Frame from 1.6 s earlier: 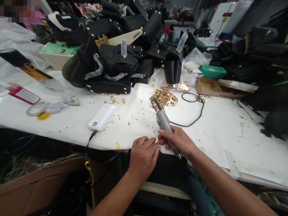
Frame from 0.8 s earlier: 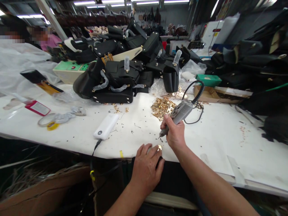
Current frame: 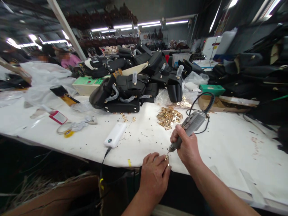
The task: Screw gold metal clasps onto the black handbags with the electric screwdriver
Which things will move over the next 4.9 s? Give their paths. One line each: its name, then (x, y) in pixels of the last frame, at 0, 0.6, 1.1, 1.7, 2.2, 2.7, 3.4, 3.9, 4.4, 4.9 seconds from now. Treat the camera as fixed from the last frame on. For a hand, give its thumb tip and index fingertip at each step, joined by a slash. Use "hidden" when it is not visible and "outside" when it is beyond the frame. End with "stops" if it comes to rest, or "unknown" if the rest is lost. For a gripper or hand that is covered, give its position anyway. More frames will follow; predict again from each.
gray electric screwdriver: (188, 128) (188, 138) (187, 136) (186, 139) (191, 134) (182, 131) (173, 131) (177, 131) (186, 130) (187, 132)
black handbag with beige lining: (176, 197) (177, 210) (177, 208) (170, 190) (178, 207) (176, 205) (175, 205) (175, 207) stops
left hand: (169, 167)/(171, 162) (171, 169)/(171, 162) (169, 167)/(171, 162) (174, 173)/(172, 167) (171, 168)/(171, 162) stops
right hand: (176, 126)/(178, 136) (176, 135)/(178, 144) (173, 136)/(175, 144) (173, 140)/(177, 146) (179, 132)/(180, 139) (169, 133)/(171, 141) (161, 139)/(166, 147) (166, 137)/(169, 144) (173, 133)/(174, 141) (173, 135)/(175, 143)

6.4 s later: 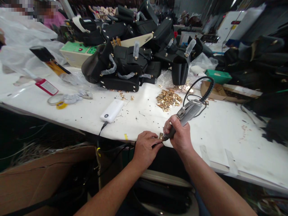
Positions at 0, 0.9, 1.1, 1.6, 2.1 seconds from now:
right hand: (171, 117)/(172, 127) (171, 118)/(171, 128) (173, 116)/(173, 125) (165, 119)/(167, 127) unknown

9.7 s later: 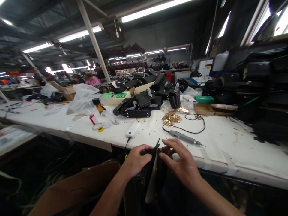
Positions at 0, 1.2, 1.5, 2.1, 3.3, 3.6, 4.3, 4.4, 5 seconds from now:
black handbag with wrapped handle: (155, 174) (178, 182) (179, 177) (171, 151) (176, 170) (176, 172) (172, 170) stops
gold clasp plate: hidden hidden hidden (169, 119) (170, 134) (169, 137) (165, 137) (164, 138) (164, 141)
left hand: (151, 157)/(155, 152) (172, 167)/(176, 175) (171, 174)/(174, 174) (165, 140)/(163, 147) (165, 147)/(167, 151) (165, 143)/(167, 145) (165, 141)/(166, 139) (165, 141)/(166, 139) (165, 142)/(167, 143)
right hand: (162, 156)/(160, 146) (188, 168)/(188, 172) (213, 175)/(211, 174) (169, 120)/(169, 121) (171, 135)/(169, 135) (172, 138)/(169, 133) (165, 135)/(163, 132) (165, 135)/(163, 133) (165, 139)/(164, 137)

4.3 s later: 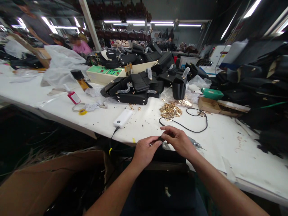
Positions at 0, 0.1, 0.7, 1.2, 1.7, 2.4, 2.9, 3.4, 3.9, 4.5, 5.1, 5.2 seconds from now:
black handbag with wrapped handle: (164, 183) (164, 183) (165, 186) (167, 189) outside (168, 186) (170, 179) stops
gold clasp plate: (161, 138) (161, 139) (160, 142) (163, 145) (173, 184) (172, 149) (169, 143) stops
left hand: (160, 142)/(162, 138) (160, 142)/(162, 139) (160, 145)/(162, 145) (162, 148)/(164, 150) (159, 182)/(173, 163) (174, 159)/(166, 161) (165, 151)/(167, 148) (165, 152)/(169, 148) (167, 151)/(168, 149) stops
right hand: (162, 135)/(160, 130) (162, 135)/(160, 131) (161, 141)/(160, 137) (165, 146)/(163, 142) (180, 186)/(179, 192) (173, 145)/(176, 143) (172, 142)/(171, 139) (172, 141)/(170, 140) (172, 143)/(169, 140) stops

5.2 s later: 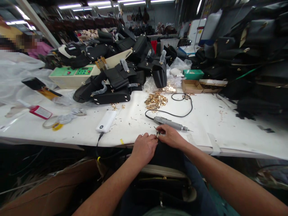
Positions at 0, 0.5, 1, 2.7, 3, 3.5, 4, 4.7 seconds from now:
gold clasp frame: hidden hidden hidden (184, 95) (184, 95) (159, 134) (157, 136) (158, 136)
right hand: (159, 136)/(156, 130) (163, 136)/(158, 131) (161, 137)/(156, 131) (184, 99)/(184, 99) (184, 96)/(183, 100) (160, 130)/(158, 132) (158, 135)/(157, 137) (159, 136)/(157, 134)

